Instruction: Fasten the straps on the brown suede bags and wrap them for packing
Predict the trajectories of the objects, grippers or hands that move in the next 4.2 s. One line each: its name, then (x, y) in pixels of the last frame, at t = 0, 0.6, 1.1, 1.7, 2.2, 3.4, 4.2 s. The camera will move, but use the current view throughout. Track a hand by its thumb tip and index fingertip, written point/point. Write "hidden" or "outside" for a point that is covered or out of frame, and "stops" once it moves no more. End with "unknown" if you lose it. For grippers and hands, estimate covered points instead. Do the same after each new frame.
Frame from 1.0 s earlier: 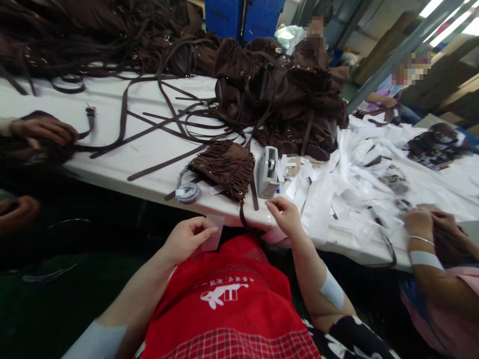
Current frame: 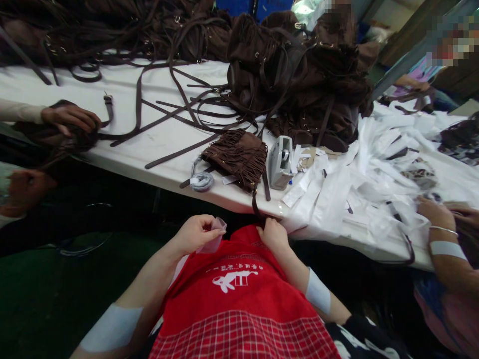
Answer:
brown bag strap with buckle: (257, 207) (253, 225) (268, 225) (256, 214) (250, 213) (252, 212) (254, 216)
translucent wrapping sleeve: (214, 235) (228, 243) (230, 237) (221, 240) (224, 241) (220, 244) (226, 245)
left hand: (225, 232)/(219, 235) (233, 248)/(229, 254) (235, 240)/(229, 245) (228, 242)/(225, 249) (230, 242)/(229, 248) (232, 241)/(226, 245) (238, 242)/(230, 250)
right hand: (258, 227)/(265, 225) (248, 248)/(244, 246) (274, 247)/(261, 232) (250, 219)/(250, 213) (239, 228)/(244, 217) (243, 223)/(247, 214) (254, 213)/(244, 224)

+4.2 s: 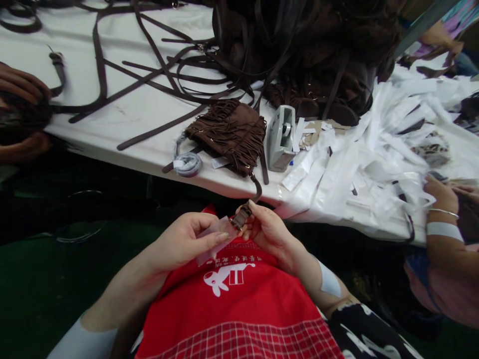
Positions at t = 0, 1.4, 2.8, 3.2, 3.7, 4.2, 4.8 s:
translucent wrapping sleeve: (216, 239) (224, 231) (225, 229) (227, 224) (225, 227) (228, 224) (230, 214)
left hand: (230, 237)/(222, 245) (233, 224)/(228, 234) (238, 231)/(241, 224) (240, 227)/(239, 227) (237, 219)/(241, 215) (235, 210)/(236, 221) (241, 216)/(235, 227)
right hand: (249, 201)/(238, 214) (247, 209)/(242, 204) (240, 210)/(244, 210) (252, 197)/(248, 206) (249, 201)/(243, 205) (247, 201)/(241, 203) (249, 198)/(243, 200)

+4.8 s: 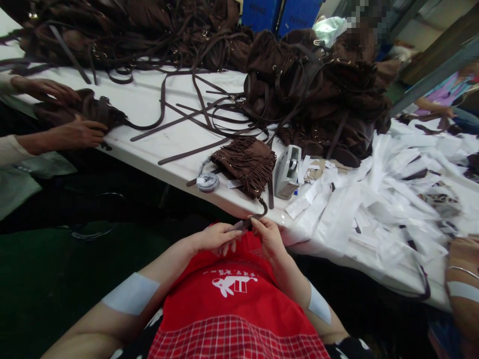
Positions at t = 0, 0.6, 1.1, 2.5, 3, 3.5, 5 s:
brown bag strap with buckle: (249, 221) (246, 221) (246, 220) (238, 219) (248, 207) (247, 208) (249, 205)
translucent wrapping sleeve: (237, 229) (235, 229) (231, 234) (236, 225) (244, 209) (244, 212) (247, 206)
left hand: (246, 232)/(238, 243) (249, 223)/(242, 233) (253, 211)/(250, 225) (237, 232)/(239, 220) (243, 217)/(240, 218) (249, 215)/(244, 222) (250, 217)/(250, 206)
right hand: (255, 217)/(249, 219) (247, 217)/(249, 231) (256, 206)/(256, 205) (241, 209)/(239, 214) (262, 204)/(262, 192) (255, 201)/(254, 192) (253, 196)/(255, 207)

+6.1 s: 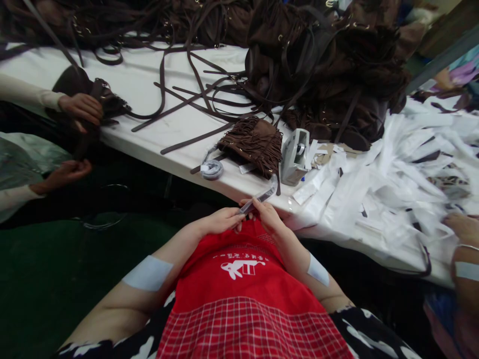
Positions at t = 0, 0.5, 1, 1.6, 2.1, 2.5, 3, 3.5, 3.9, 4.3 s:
brown bag strap with buckle: (260, 198) (258, 202) (258, 212) (260, 205) (257, 203) (261, 199) (261, 200) (257, 200) (261, 198) (256, 197)
translucent wrapping sleeve: (258, 199) (256, 203) (258, 212) (260, 205) (257, 203) (261, 199) (261, 200) (257, 200) (261, 198) (256, 197)
left hand: (248, 217)/(244, 225) (229, 197)/(232, 209) (251, 214)/(248, 222) (247, 198)/(248, 212) (258, 205)/(251, 212) (259, 204)/(259, 211) (256, 209)/(258, 216) (254, 209)/(257, 208) (263, 204)/(261, 208) (256, 205)/(255, 205)
right hand: (252, 199)/(241, 205) (250, 203)/(246, 206) (253, 219)/(251, 215) (249, 212)/(250, 207) (260, 216)/(252, 214) (263, 209)/(262, 213) (263, 207)/(260, 209) (256, 206)/(254, 210) (260, 208)/(257, 206) (286, 197)/(282, 195)

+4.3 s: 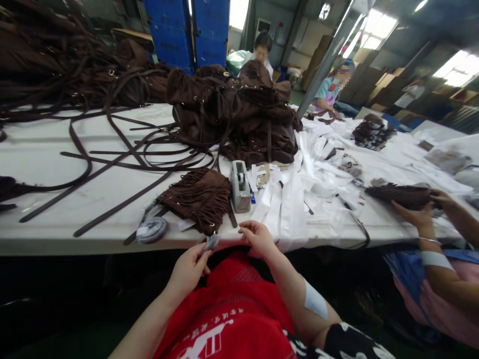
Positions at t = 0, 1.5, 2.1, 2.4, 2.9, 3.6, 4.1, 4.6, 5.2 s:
tan and white paper strip: hidden (267, 171) (258, 180) (258, 173) (227, 259) (220, 264) (218, 260) (210, 262) (203, 261)
left hand: (212, 251)/(214, 250) (210, 252)/(211, 259) (209, 253)/(210, 258) (210, 252)/(209, 260) (205, 250)/(208, 253) (209, 250)/(210, 247) (209, 248)/(210, 257) (209, 251)/(205, 249) (204, 248)/(201, 259)
right hand: (241, 228)/(239, 226) (269, 180)/(268, 181) (263, 184)/(263, 182) (262, 181)/(263, 184) (233, 260)/(238, 262) (215, 260)/(217, 260) (212, 254)/(214, 258) (209, 262)/(208, 261) (214, 271)/(209, 263)

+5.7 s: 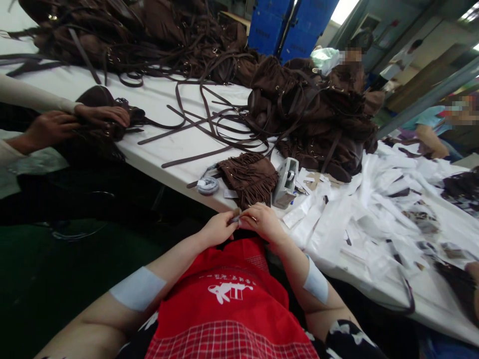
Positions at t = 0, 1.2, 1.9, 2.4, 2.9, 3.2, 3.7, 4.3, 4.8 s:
piece of clear tape: hidden hidden hidden hidden hidden hidden (289, 188) (291, 199) (246, 217)
left hand: (240, 225)/(239, 225) (240, 220)/(238, 224) (242, 225)/(238, 229) (240, 222)/(237, 227) (240, 212)/(237, 218) (242, 217)/(239, 221) (243, 217)/(240, 220) (244, 217)/(241, 221) (246, 220)/(245, 221)
right hand: (242, 218)/(239, 219) (237, 216)/(236, 210) (241, 218)/(237, 219) (238, 224)/(241, 219) (247, 225)/(234, 209) (275, 202)/(271, 191) (292, 188)/(287, 191) (289, 199)/(286, 205) (248, 217)/(247, 226)

